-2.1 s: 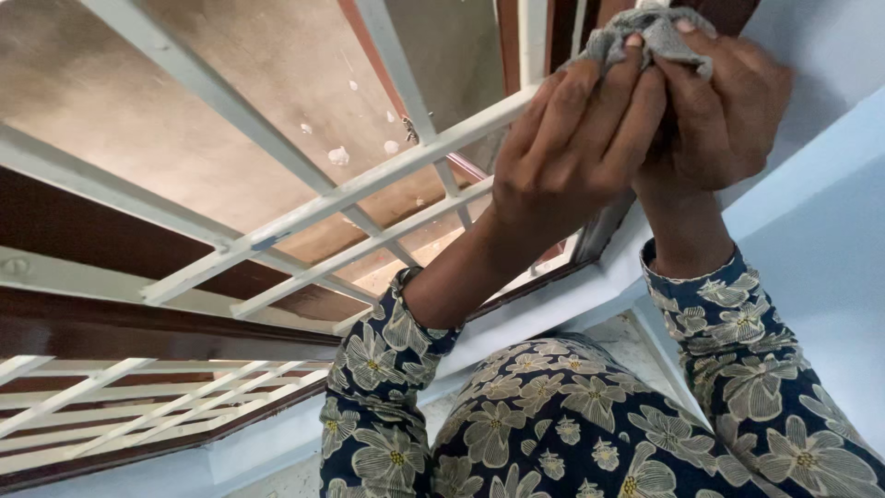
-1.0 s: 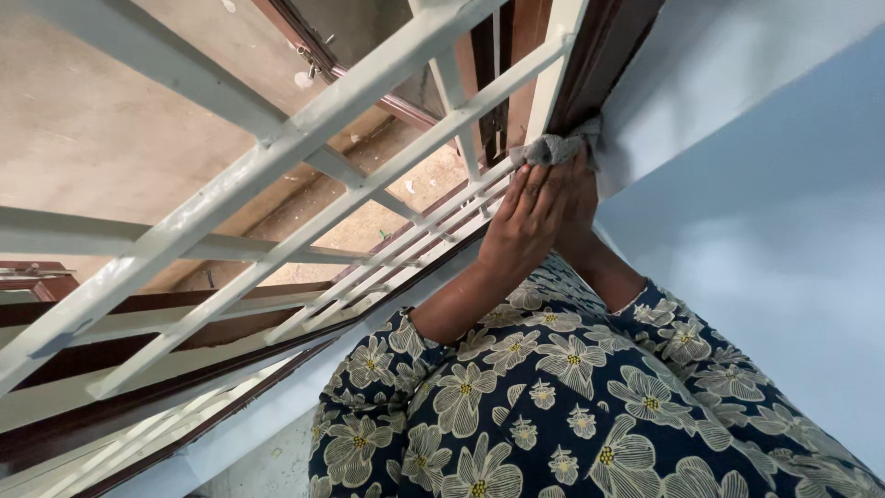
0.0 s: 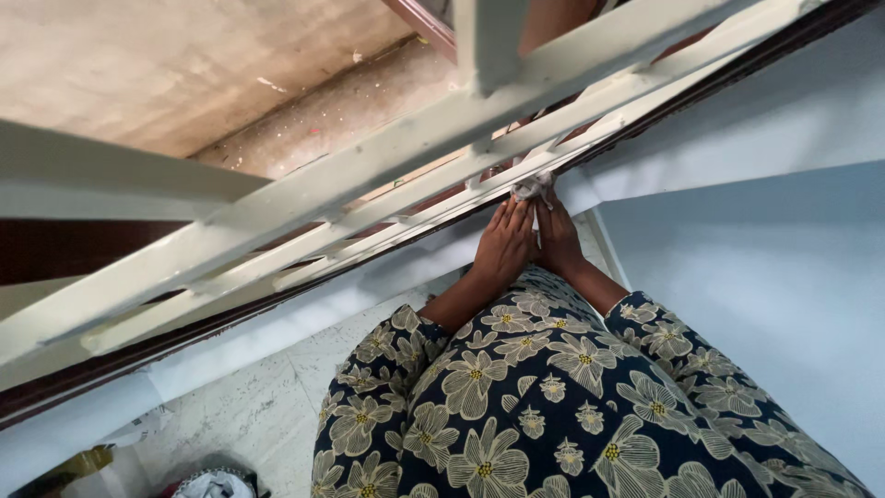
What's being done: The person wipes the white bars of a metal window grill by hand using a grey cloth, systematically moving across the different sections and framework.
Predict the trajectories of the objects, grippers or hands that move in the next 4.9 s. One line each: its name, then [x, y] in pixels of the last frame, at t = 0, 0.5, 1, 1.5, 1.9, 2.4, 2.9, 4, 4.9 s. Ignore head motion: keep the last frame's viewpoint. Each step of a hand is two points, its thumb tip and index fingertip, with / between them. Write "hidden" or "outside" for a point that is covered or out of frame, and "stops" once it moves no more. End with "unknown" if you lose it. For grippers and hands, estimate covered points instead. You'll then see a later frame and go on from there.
grey cloth: [532, 185] [456, 224] [341, 284] [331, 254] [376, 224] [404, 233] [396, 238] [389, 236] [326, 96]
left hand: [532, 231]/[528, 203] [468, 259]/[458, 241] [341, 311]/[335, 299] [272, 300]/[246, 287] [364, 258]/[354, 243] [401, 266]/[384, 244] [380, 280]/[349, 261] [417, 267]/[393, 244] [403, 197]/[285, 144]
right hand: [534, 231]/[540, 194] [497, 252]/[483, 236] [390, 292]/[377, 281] [350, 279]/[342, 249] [390, 260]/[371, 244] [425, 264]/[412, 249] [445, 255]/[430, 245] [432, 259]/[421, 235] [406, 185]/[385, 96]

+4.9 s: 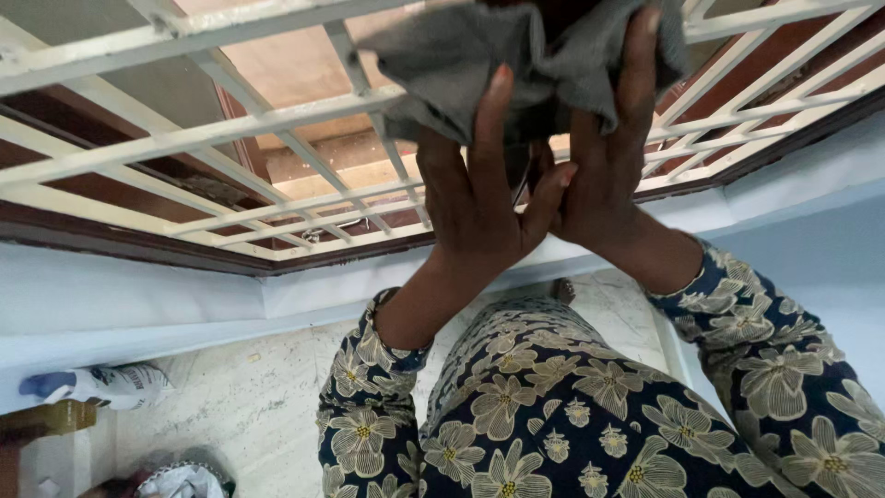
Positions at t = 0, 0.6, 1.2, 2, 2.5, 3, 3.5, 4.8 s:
grey cloth: [532, 69] [476, 148] [393, 257] [407, 254] [312, 276] [269, 276] [359, 264] [471, 198]
left hand: [565, 169]/[494, 99] [504, 202]/[469, 155] [389, 277]/[356, 254] [389, 275]/[395, 265] [300, 302]/[292, 288] [281, 305]/[266, 292] [349, 294]/[345, 273] [442, 230]/[455, 218]
right hand: [560, 163]/[584, 77] [503, 202]/[505, 162] [412, 281]/[402, 264] [433, 291]/[426, 274] [354, 302]/[337, 285] [299, 299]/[273, 282] [383, 290]/[371, 270] [460, 210]/[478, 189]

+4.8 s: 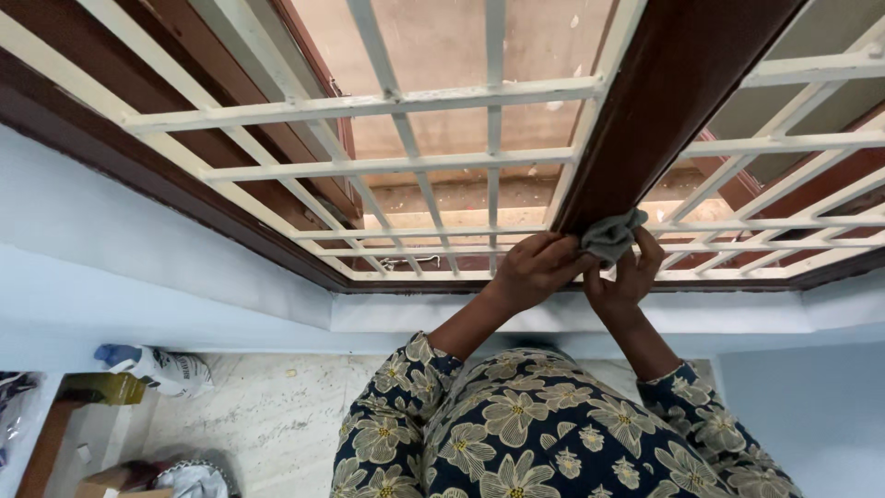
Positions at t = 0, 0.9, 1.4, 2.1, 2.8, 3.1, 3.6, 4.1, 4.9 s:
grey cloth: [611, 237] [308, 171] [233, 154] [340, 240] [161, 168] [178, 156] [199, 140] [238, 162] [371, 287]
left hand: [576, 261]/[596, 252] [289, 208]/[293, 184] [263, 212]/[222, 196] [356, 281]/[339, 260] [208, 196]/[181, 152] [259, 210]/[216, 181] [241, 169]/[182, 132] [263, 224]/[219, 191] [389, 311]/[382, 295]
right hand: [593, 248]/[618, 230] [342, 195]/[328, 182] [243, 202]/[217, 164] [349, 272]/[333, 248] [219, 174]/[182, 133] [216, 178]/[179, 131] [238, 173]/[198, 128] [280, 232]/[258, 193] [398, 309]/[382, 288]

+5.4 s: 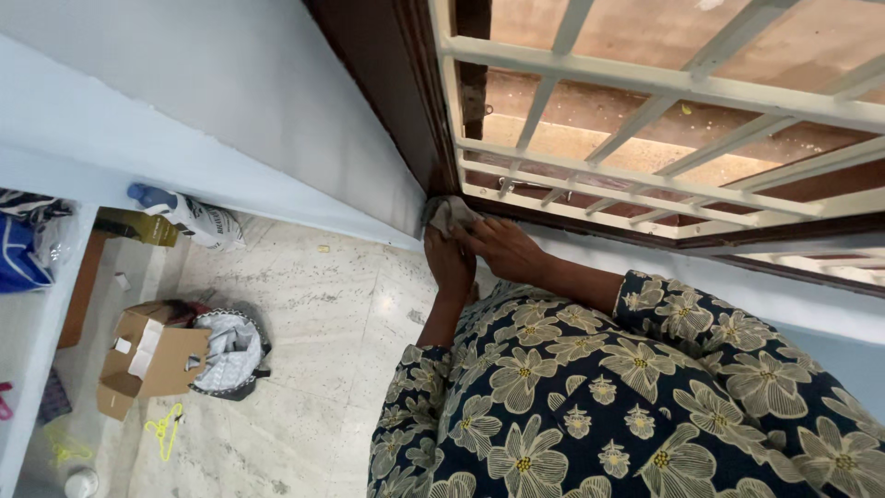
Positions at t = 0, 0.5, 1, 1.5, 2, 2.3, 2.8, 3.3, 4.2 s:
grey cloth: [448, 214] [441, 163] [474, 144] [484, 195] [475, 203] [498, 201] [540, 215] [689, 220] [673, 226]
left hand: [466, 237]/[453, 217] [455, 200]/[441, 180] [479, 194]/[458, 163] [474, 236]/[465, 212] [469, 236]/[453, 217] [486, 236]/[467, 213] [530, 246]/[517, 219] [645, 239]/[671, 221] [627, 234]/[637, 229]
right hand: [487, 249]/[457, 228] [456, 211]/[449, 170] [470, 196]/[458, 155] [482, 234]/[469, 211] [481, 240]/[478, 218] [494, 240]/[493, 217] [548, 245]/[541, 219] [691, 254]/[699, 229] [692, 252]/[696, 241]

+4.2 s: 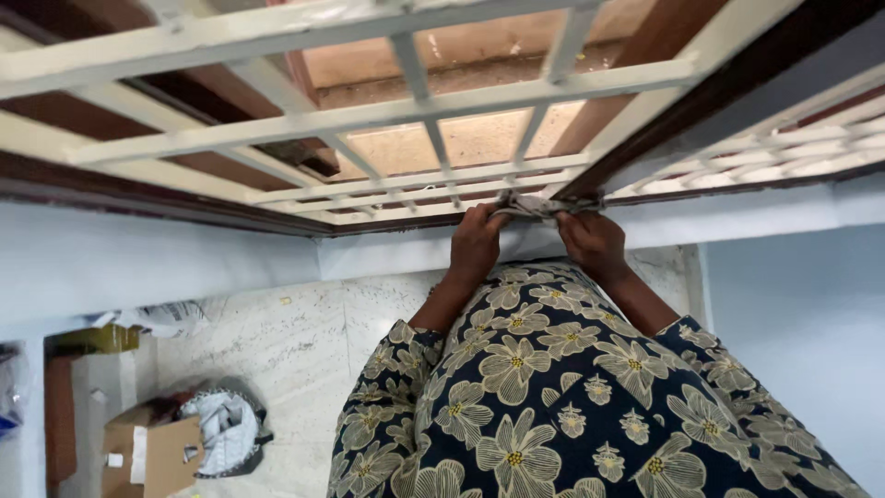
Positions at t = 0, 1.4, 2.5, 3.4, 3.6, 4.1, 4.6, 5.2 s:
grey cloth: [536, 208] [377, 222] [578, 189] [486, 209] [413, 220] [360, 225] [396, 210] [651, 223]
left hand: [498, 226]/[505, 219] [391, 253]/[375, 229] [562, 227]/[590, 206] [450, 230]/[454, 211] [383, 239]/[382, 221] [358, 230]/[348, 213] [385, 224]/[374, 212] [631, 299]/[655, 260]
right hand: [561, 227]/[561, 216] [405, 240]/[383, 221] [593, 224]/[615, 198] [515, 227]/[503, 208] [452, 239]/[436, 217] [383, 235]/[364, 212] [461, 214]/[457, 204] [653, 233]/[678, 214]

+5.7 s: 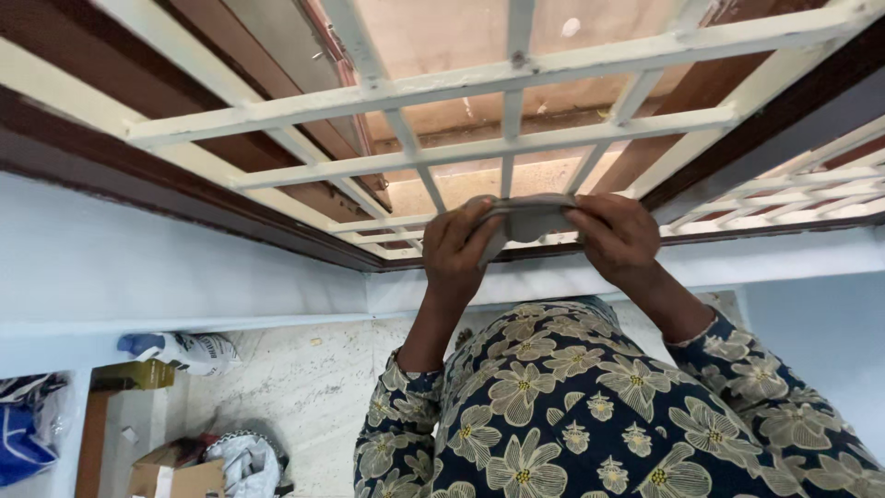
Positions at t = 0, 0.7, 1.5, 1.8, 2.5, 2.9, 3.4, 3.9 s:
grey cloth: [528, 219] [451, 227] [627, 202] [580, 194] [367, 218] [384, 224] [486, 202] [664, 194]
left hand: [489, 233]/[495, 216] [418, 275]/[409, 252] [616, 222]/[636, 204] [581, 228]/[593, 214] [383, 231]/[389, 224] [390, 231]/[395, 229] [507, 219]/[514, 219] [688, 228]/[688, 226]
right hand: [585, 223]/[575, 215] [506, 230]/[504, 221] [678, 228]/[677, 213] [602, 217]/[602, 205] [417, 238]/[396, 219] [429, 248]/[414, 229] [534, 232]/[527, 216] [701, 215]/[708, 217]

